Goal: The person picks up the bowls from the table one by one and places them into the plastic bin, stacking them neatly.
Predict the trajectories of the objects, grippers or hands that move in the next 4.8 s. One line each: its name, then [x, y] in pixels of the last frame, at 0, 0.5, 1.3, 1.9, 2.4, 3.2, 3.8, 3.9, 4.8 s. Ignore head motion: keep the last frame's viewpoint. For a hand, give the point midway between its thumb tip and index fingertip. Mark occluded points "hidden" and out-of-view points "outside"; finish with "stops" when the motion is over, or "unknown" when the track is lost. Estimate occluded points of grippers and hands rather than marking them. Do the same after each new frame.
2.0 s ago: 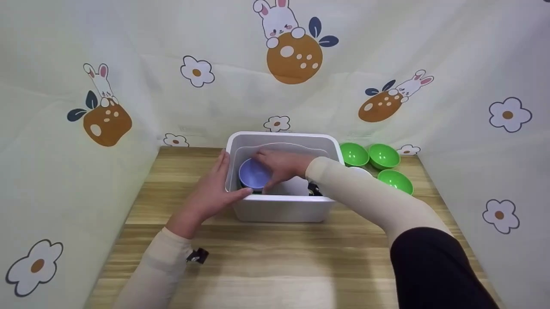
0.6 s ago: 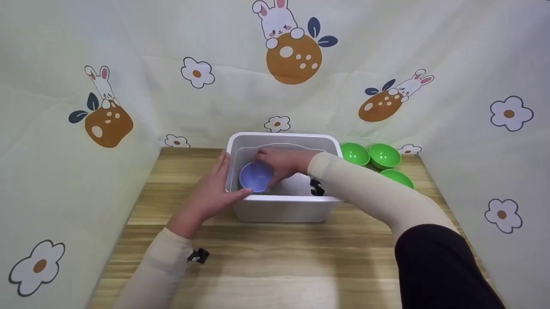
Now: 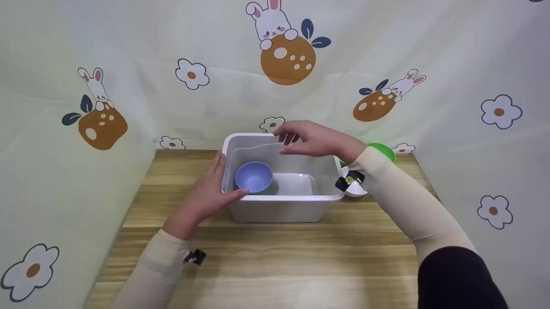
right hand: [274, 148] [325, 150] [372, 166] [383, 175] [388, 181] [388, 184] [386, 184] [387, 183] [387, 177]

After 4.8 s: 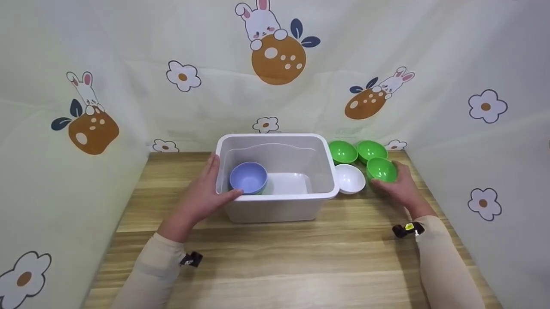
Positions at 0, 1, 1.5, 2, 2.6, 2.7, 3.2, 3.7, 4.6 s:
green plastic bowl: [382, 171] [376, 161] [370, 156] [368, 152] [364, 146] [363, 145] [354, 141] [345, 140] [333, 138]
right hand: [379, 173] [373, 164] [368, 159] [366, 154] [361, 148] [359, 147] [350, 143] [341, 142] [329, 141]

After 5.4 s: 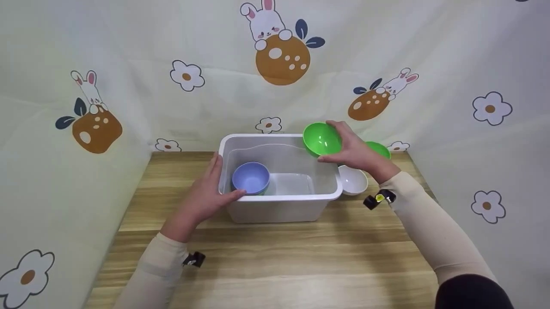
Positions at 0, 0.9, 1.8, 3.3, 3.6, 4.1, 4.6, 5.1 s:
green plastic bowl: [322, 140] [304, 143] [285, 142] [262, 145] [258, 148] [253, 151] [252, 153] [250, 159]
right hand: [318, 144] [300, 147] [282, 146] [259, 150] [255, 152] [251, 154] [249, 156] [247, 161]

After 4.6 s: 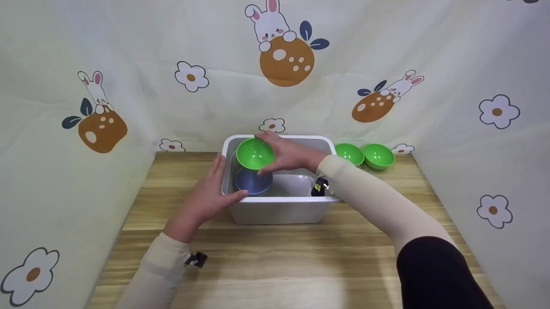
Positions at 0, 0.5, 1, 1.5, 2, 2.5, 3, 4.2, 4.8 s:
green plastic bowl: [255, 154] [253, 160] [252, 166] [251, 168] [249, 173] [250, 177] stops
right hand: [252, 157] [250, 162] [248, 168] [246, 170] [245, 173] [247, 180] [248, 181] [276, 150] [333, 156]

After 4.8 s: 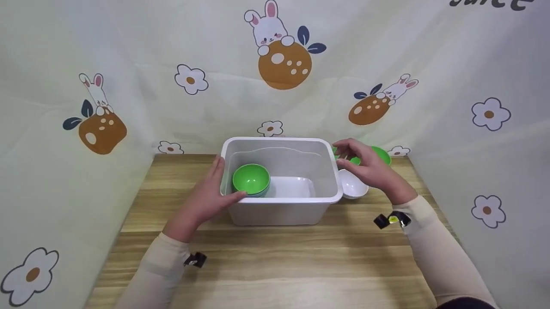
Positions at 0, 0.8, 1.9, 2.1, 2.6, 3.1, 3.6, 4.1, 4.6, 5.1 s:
white plastic bowl: [353, 185] [353, 185] [350, 183] [350, 183] [349, 182] [349, 183] [350, 182] [353, 181] [355, 177] [359, 172]
right hand: [331, 158] [358, 175] [347, 182] [347, 182] [348, 183] [347, 184] [346, 185] [348, 183] [350, 180] [355, 175]

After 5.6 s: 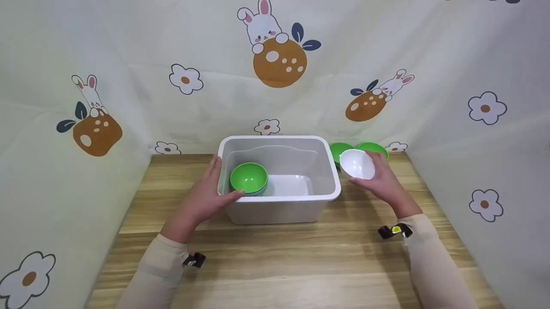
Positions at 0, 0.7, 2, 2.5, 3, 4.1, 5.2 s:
white plastic bowl: [357, 165] [356, 160] [353, 153] [349, 150] [345, 149] [330, 146] [315, 143]
right hand: [353, 168] [352, 164] [350, 156] [346, 153] [342, 151] [327, 149] [312, 147]

